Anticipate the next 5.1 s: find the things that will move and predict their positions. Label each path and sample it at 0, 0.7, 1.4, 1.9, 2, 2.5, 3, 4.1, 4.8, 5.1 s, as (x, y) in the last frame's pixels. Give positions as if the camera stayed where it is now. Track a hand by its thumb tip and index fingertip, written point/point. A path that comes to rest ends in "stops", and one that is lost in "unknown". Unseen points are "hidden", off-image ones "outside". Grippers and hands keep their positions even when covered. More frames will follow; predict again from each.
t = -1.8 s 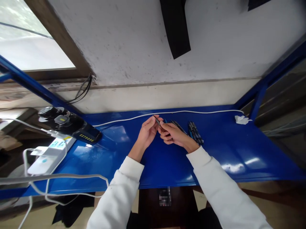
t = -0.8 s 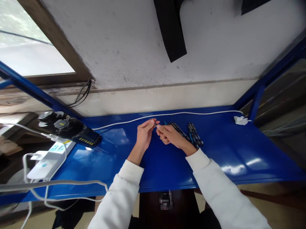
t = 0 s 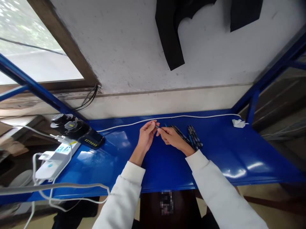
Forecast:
dark retractable pen: (157, 127) (157, 125) (156, 126) (157, 127) (157, 127) (157, 127) (157, 125) (149, 121) (154, 123) (156, 123)
left hand: (155, 123)/(156, 121) (154, 122)/(156, 120) (155, 123)/(153, 123) (157, 124)/(154, 124) (156, 123)/(153, 125) (157, 123)/(155, 125) (155, 122)/(156, 122) (143, 118)/(145, 115) (151, 120)/(153, 118) (158, 124)/(157, 120)

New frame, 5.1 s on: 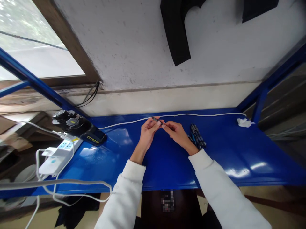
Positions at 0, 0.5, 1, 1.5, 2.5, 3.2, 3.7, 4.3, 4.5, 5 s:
dark retractable pen: (158, 121) (151, 119) (147, 118) (153, 119) (160, 122) stops
left hand: (161, 123)/(159, 118) (147, 118)/(144, 116) (142, 118)/(140, 116) (153, 119)/(151, 113) (164, 125)/(163, 120) (162, 123)/(161, 119) stops
right hand: (162, 125)/(163, 130) (161, 127)/(165, 131) (167, 123)/(164, 123) (161, 128)/(159, 128) (161, 127)/(166, 128) (162, 126)/(163, 129) (161, 126)/(164, 128) (161, 126)/(164, 128) (162, 126)/(164, 130) (162, 125)/(164, 132)

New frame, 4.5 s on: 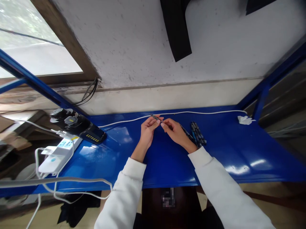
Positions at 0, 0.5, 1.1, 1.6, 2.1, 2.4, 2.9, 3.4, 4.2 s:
dark retractable pen: (161, 121) (160, 121) (159, 121) (161, 120) (161, 121) (169, 117) (186, 119) (188, 122) (186, 123)
left hand: (161, 121)/(160, 116) (160, 121)/(159, 116) (160, 120)/(158, 116) (153, 116)/(156, 117) (153, 116)/(156, 116) (159, 118)/(161, 115) (135, 115)/(143, 116) (136, 115)/(144, 116) (139, 114)/(146, 115)
right hand: (162, 124)/(164, 128) (162, 123)/(164, 130) (162, 124)/(164, 129) (162, 124)/(163, 124) (164, 121)/(163, 128) (178, 112)/(179, 115) (195, 107)/(190, 118) (197, 112)/(194, 123) (193, 109)/(192, 122)

